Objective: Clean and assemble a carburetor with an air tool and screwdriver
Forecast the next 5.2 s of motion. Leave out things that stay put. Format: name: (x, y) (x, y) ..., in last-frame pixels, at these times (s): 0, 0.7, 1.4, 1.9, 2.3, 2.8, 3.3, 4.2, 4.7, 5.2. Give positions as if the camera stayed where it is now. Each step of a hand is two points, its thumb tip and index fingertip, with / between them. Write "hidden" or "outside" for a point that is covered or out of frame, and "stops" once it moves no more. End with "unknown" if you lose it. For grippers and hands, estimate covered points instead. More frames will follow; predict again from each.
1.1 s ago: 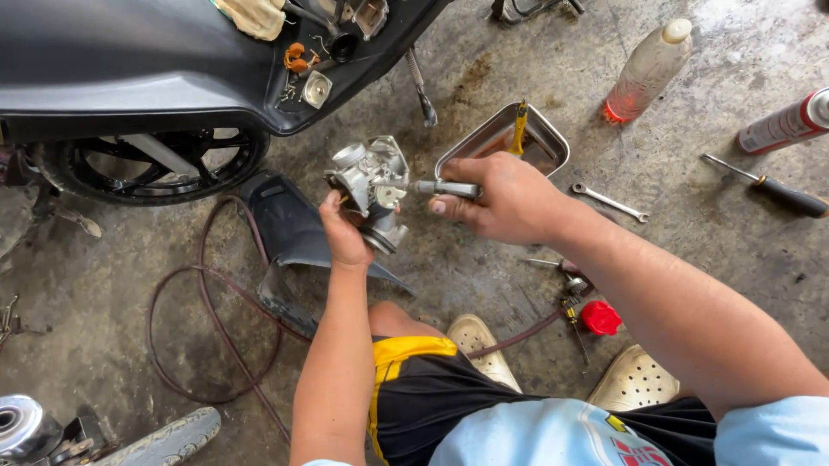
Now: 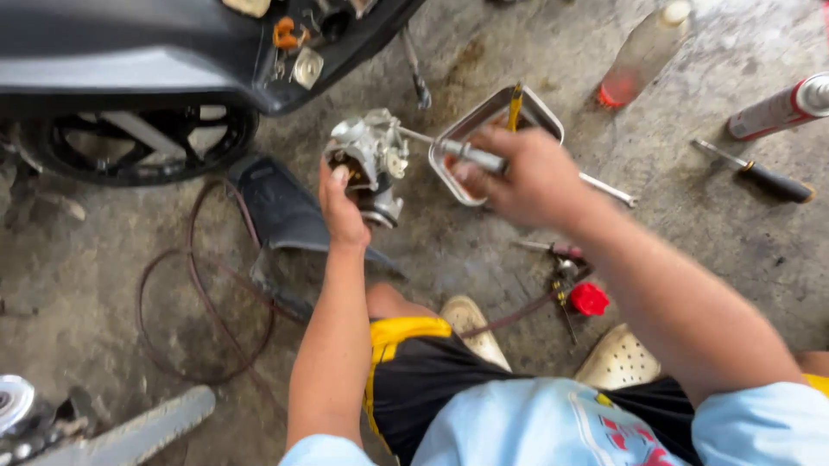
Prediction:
silver metal carburetor: (368, 162) (398, 167) (384, 166) (376, 148) (349, 162) (308, 218) (284, 256) (275, 258) (270, 265) (250, 273)
metal air blow gun with hose: (474, 157) (501, 186) (526, 198) (484, 183) (477, 175) (455, 200) (402, 274) (322, 254) (311, 286) (376, 236)
left hand: (343, 170)/(331, 146) (412, 203)/(366, 150) (412, 217)/(349, 164) (391, 182)/(352, 121) (362, 194)/(319, 130) (343, 253)/(254, 193) (325, 287)/(237, 245) (306, 282)/(229, 232) (297, 289)/(229, 231) (287, 302)/(186, 259)
right hand: (452, 190)/(453, 161) (478, 196)/(480, 177) (503, 209)/(505, 192) (463, 204)/(471, 180) (461, 185)/(464, 164) (448, 229)/(443, 201) (400, 298)/(393, 259) (310, 289)/(329, 250) (312, 320)/(333, 279) (375, 281)/(386, 248)

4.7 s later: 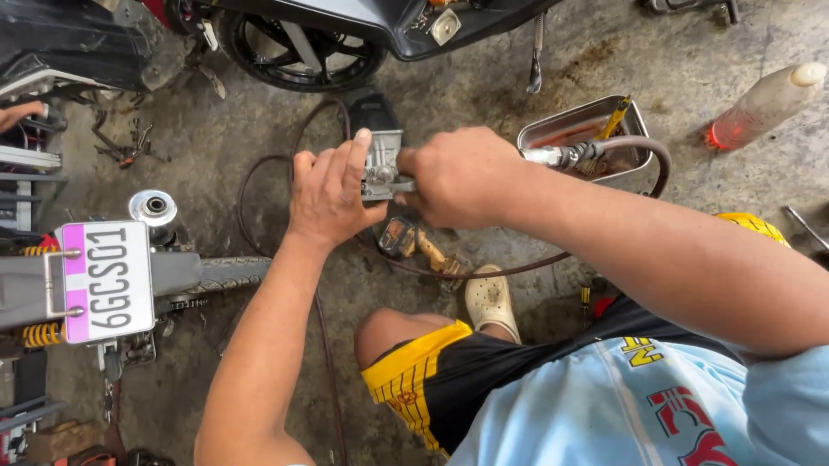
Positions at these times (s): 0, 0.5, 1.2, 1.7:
silver metal carburetor: (380, 167) (366, 167) (366, 222) (374, 227)
metal air blow gun with hose: (407, 186) (461, 169) (453, 241) (486, 224)
left hand: (387, 193)/(368, 133) (379, 198)/(336, 141) (393, 266)/(315, 217) (386, 283)/(321, 225)
right hand: (401, 206)/(420, 189) (450, 197)/(464, 181) (451, 255)/(455, 228) (479, 247)/(485, 215)

